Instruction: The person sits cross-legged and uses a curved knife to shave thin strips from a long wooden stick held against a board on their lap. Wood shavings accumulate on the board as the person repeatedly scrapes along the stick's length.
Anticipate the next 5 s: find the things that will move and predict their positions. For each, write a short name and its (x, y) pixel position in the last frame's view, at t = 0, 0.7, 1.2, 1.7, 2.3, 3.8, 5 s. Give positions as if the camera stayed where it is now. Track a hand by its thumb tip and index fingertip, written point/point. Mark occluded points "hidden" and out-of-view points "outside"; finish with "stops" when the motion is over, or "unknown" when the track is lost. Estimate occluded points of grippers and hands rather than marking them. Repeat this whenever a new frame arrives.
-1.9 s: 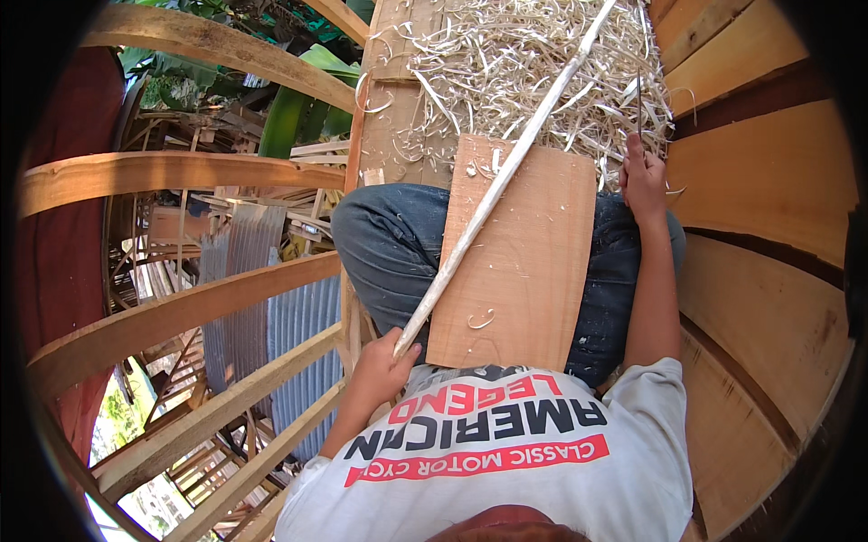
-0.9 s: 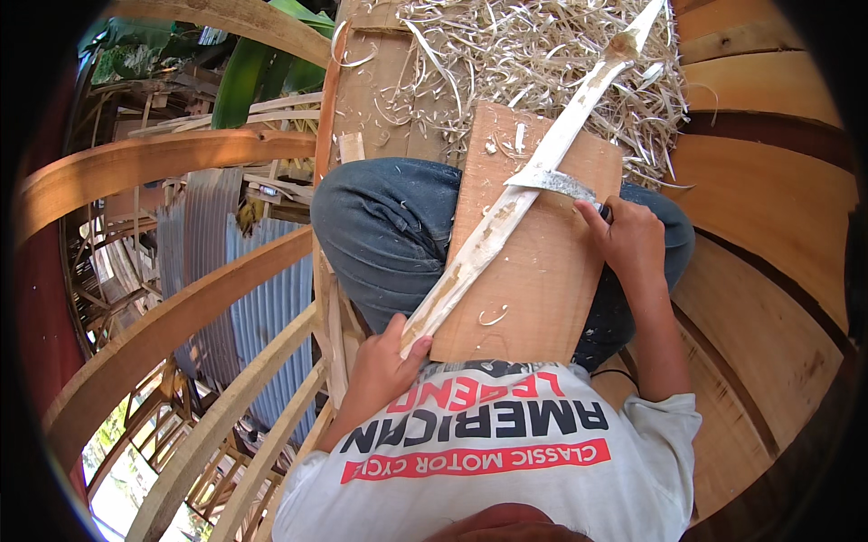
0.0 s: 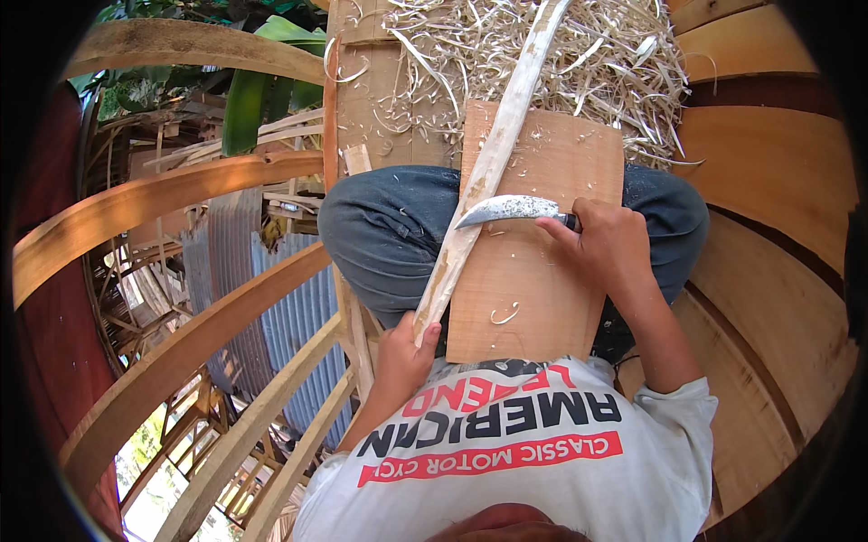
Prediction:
long pale wooden stick: (495, 156) (506, 150) (482, 140) (500, 131) (518, 127) (538, 152) (544, 118)
curved knife: (526, 207) (512, 210) (519, 121) (617, 44) (571, 149) (553, 191) (563, 197)
left hand: (439, 323)/(425, 330) (443, 319)/(427, 327) (444, 313)/(433, 318) (449, 316)/(434, 322) (444, 327)/(420, 333) (450, 326)/(426, 322) (468, 358)/(455, 340)
right hand: (542, 224)/(587, 232) (532, 220)/(575, 227) (536, 132)/(588, 150) (624, 74)/(637, 116) (580, 170)/(601, 189) (568, 203)/(610, 221) (561, 226)/(572, 242)

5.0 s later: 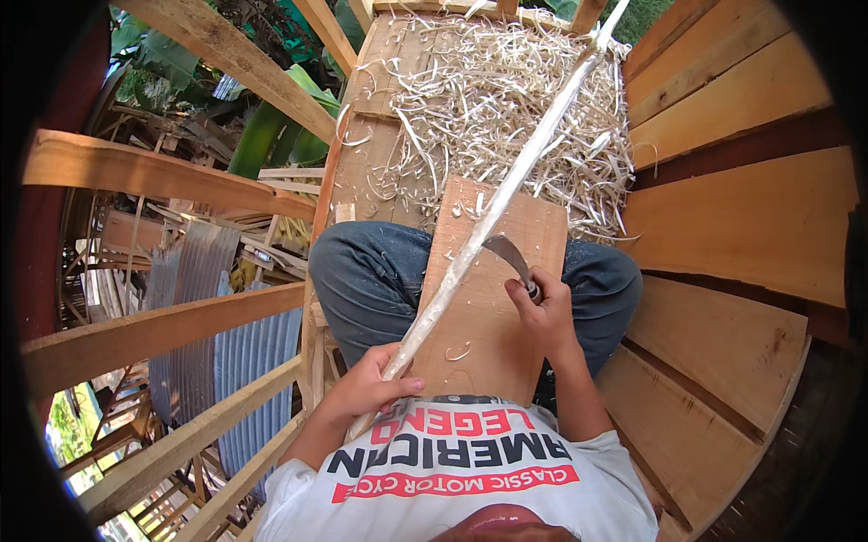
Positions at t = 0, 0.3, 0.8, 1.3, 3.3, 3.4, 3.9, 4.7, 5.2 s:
long pale wooden stick: (505, 194) (515, 196) (517, 207) (510, 236) (498, 272) (500, 273) (534, 219) (526, 211) (533, 222)
curved knife: (514, 259) (518, 281) (509, 275) (535, 250) (540, 268) (527, 279) (496, 317) (781, 306) (624, 182)
left hand: (424, 383)/(413, 370) (443, 387)/(422, 378) (441, 387)/(452, 356) (446, 379)/(453, 353) (455, 374)/(460, 351) (456, 375)/(461, 352) (438, 389)/(450, 354) (427, 374)/(441, 334) (437, 369)/(445, 336)
right hand: (510, 281)/(520, 297) (507, 304)/(517, 323) (520, 289)/(553, 294) (519, 280)/(543, 286) (543, 294)/(542, 307) (536, 310)/(535, 318) (550, 305)/(539, 295) (749, 363)/(729, 318) (601, 209)/(595, 203)

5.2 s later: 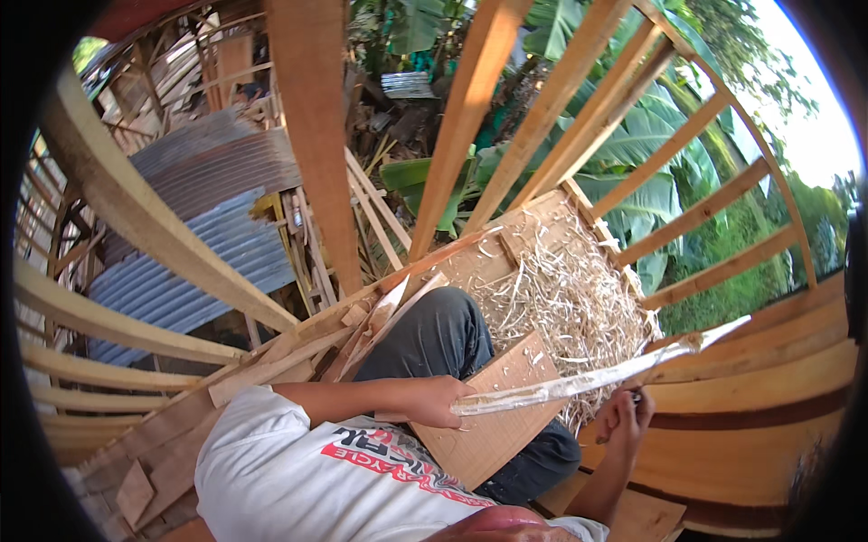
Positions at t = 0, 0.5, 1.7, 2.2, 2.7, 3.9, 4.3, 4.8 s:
long pale wooden stick: (583, 383) (536, 394) (543, 385) (533, 387) (516, 389) (520, 391) (519, 387) (513, 393)
curved knife: (640, 388) (564, 394) (523, 372) (528, 373) (549, 375) (495, 408) (509, 402) (495, 406)
left hand: (459, 424)/(474, 410) (388, 427)/(395, 415) unknown
right hand: (624, 393)/(622, 390) (541, 409)/(542, 401) (498, 395)/(504, 388) (504, 398)/(509, 391) (521, 394)/(527, 384) (501, 425)/(504, 442) (516, 412)/(523, 433) (507, 416)/(516, 437)

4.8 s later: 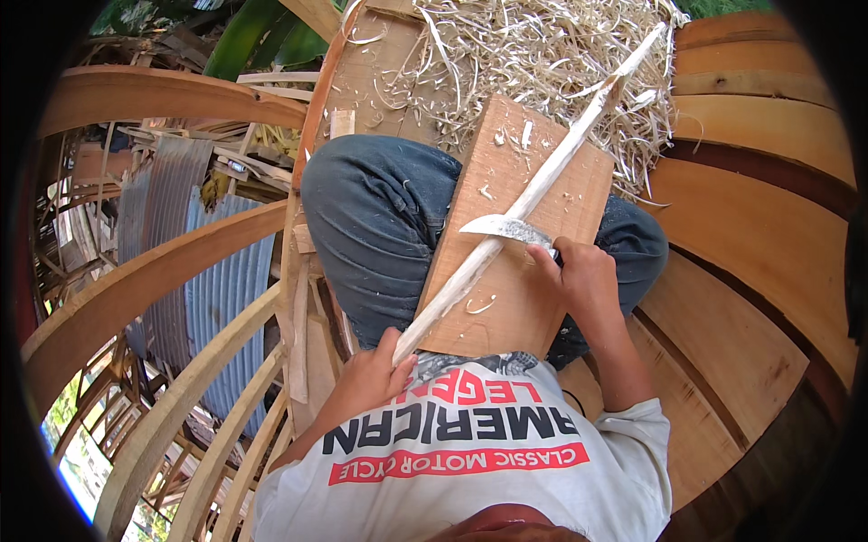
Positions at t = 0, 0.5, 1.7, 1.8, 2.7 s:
long pale wooden stick: (532, 194) (528, 185) (515, 197) (516, 196) (505, 199)
curved knife: (515, 230) (542, 193) (635, 143) (619, 156) (607, 112)
right hand: (538, 240)/(569, 255) (571, 199)/(598, 220) (635, 163)/(646, 195) (620, 180)/(634, 210) (612, 130)/(632, 162)

